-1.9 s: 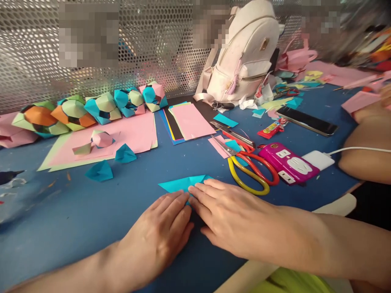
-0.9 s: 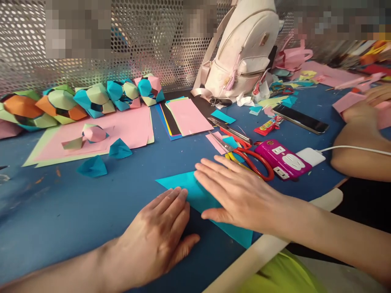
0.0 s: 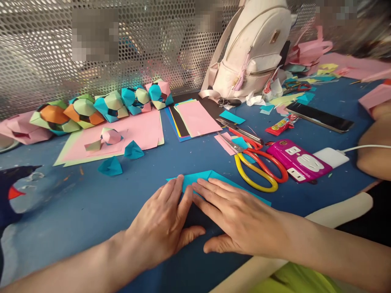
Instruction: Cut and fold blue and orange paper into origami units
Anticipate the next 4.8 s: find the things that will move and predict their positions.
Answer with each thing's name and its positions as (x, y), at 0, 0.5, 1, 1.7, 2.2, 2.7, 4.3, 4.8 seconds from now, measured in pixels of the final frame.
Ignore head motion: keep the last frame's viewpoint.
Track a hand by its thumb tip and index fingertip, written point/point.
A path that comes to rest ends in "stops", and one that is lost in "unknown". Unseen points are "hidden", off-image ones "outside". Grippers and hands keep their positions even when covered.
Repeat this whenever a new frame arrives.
blue paper with diagonal crease: (195, 181) (198, 180) (200, 190) (206, 192) (205, 192) (206, 191) (175, 164) (174, 167)
left hand: (203, 232)/(192, 190) (195, 213)/(189, 190) (208, 234)/(196, 198) (203, 227)/(194, 200) (202, 218)/(188, 193) (184, 186)/(183, 173) (172, 162)/(165, 157) (173, 166)/(165, 149)
right hand: (200, 253)/(192, 198) (199, 251)/(193, 197) (209, 224)/(196, 188) (212, 214)/(210, 178) (210, 213)/(207, 180) (220, 198)/(215, 172) (261, 165)/(254, 154) unknown

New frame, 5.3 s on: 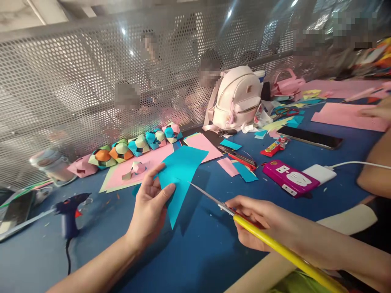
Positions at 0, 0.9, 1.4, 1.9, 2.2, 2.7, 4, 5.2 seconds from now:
blue paper with diagonal crease: (180, 176) (183, 181) (184, 181) (184, 181) (184, 182) (184, 185) (187, 192) (188, 198)
scissors with red and yellow handles: hidden (232, 217) (234, 218) (234, 218) (234, 219) (230, 219) (223, 217) (221, 218)
left hand: (177, 182)/(165, 165) (179, 187)/(166, 165) (179, 187)/(167, 166) (180, 187)/(168, 166) (180, 189)/(169, 167) (181, 192)/(171, 170) (186, 196)/(175, 170) (188, 199)/(174, 170)

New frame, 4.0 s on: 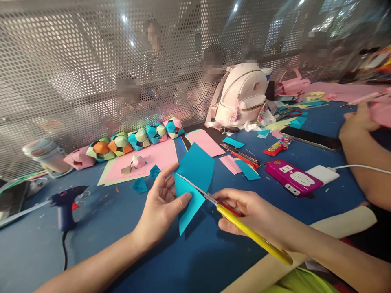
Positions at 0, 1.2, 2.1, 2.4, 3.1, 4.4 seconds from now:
blue paper with diagonal crease: (191, 187) (192, 194) (192, 206) (188, 202) (188, 195) (200, 193)
scissors with red and yellow handles: (230, 214) (227, 215) (237, 206) (235, 196) (253, 181) (253, 181)
left hand: (191, 192)/(179, 165) (193, 194)/(178, 164) (194, 195)/(181, 168) (192, 193)/(180, 168) (188, 187)/(178, 168) (191, 192)/(188, 178)
right hand: (210, 229)/(209, 209) (210, 226)/(209, 211) (219, 211)/(218, 197) (236, 198)/(232, 190) (202, 191)/(204, 194) (204, 178)/(215, 185)

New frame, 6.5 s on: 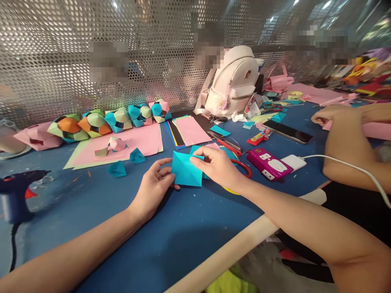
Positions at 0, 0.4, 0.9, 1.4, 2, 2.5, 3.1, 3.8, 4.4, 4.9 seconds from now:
blue paper with diagonal crease: (186, 170) (187, 171) (169, 163) (173, 165) (182, 170) (183, 171) (160, 160) (163, 149) stops
blue rectangular paper piece: (197, 151) (199, 154) (200, 157) (201, 162) (199, 151) (199, 151) (198, 157) (172, 175) (179, 172) (183, 180)
scissors with red and yellow handles: (235, 167) (235, 167) (235, 167) (228, 160) (237, 167) stops
left hand: (180, 173)/(174, 161) (178, 173)/(173, 162) (163, 165)/(156, 158) (166, 168)/(161, 159) (169, 171)/(165, 162) (167, 173)/(166, 163) (149, 163)/(149, 159) (176, 176)/(173, 166) (172, 176)/(168, 163) (175, 174)/(174, 170)
right hand: (191, 158)/(196, 163) (191, 165)/(190, 157) (198, 178)/(192, 173) (216, 164)/(210, 166) (190, 168)/(202, 167) (188, 168)/(199, 168) (203, 171)/(207, 175) (184, 183)/(183, 181) (191, 158)/(187, 153) (189, 162)/(188, 164)

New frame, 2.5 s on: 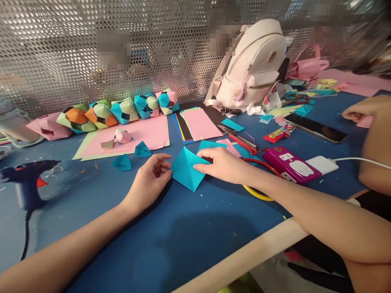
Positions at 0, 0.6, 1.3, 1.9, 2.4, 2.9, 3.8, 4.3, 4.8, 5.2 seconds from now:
blue paper with diagonal crease: (189, 168) (165, 154) (169, 143) stops
blue rectangular paper piece: (210, 148) (207, 154) (177, 176) (185, 170) (189, 180) (191, 169) (188, 176) (206, 182) (200, 191) (200, 198)
left hand: (172, 170)/(171, 159) (153, 157)/(154, 153) (182, 175)/(178, 163) (177, 173)/(173, 159) (180, 172)/(179, 167) (176, 172)/(174, 160) (176, 166)/(169, 169) (178, 173)/(178, 174) (173, 177)/(177, 174) (174, 181)/(178, 182)
right hand: (195, 165)/(207, 166) (211, 169)/(215, 174) (191, 183)/(189, 181) (199, 155)/(194, 148) (197, 160)/(194, 161) (203, 153)/(202, 150) (194, 163)/(196, 157) (200, 166)/(202, 167) (200, 173)/(197, 179) (207, 181)/(201, 190)

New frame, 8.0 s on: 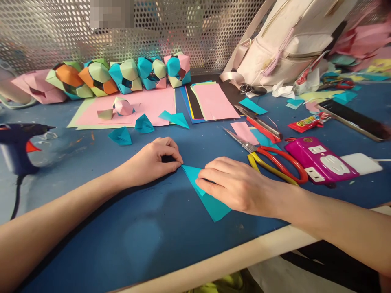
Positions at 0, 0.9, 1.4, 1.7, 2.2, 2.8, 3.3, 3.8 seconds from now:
left hand: (182, 163)/(182, 167) (181, 163)/(182, 167) (182, 164)/(182, 168) (183, 164)/(182, 168) (185, 165)/(183, 168) (184, 162)/(183, 168) (185, 164)/(188, 169) (191, 180)/(191, 191)

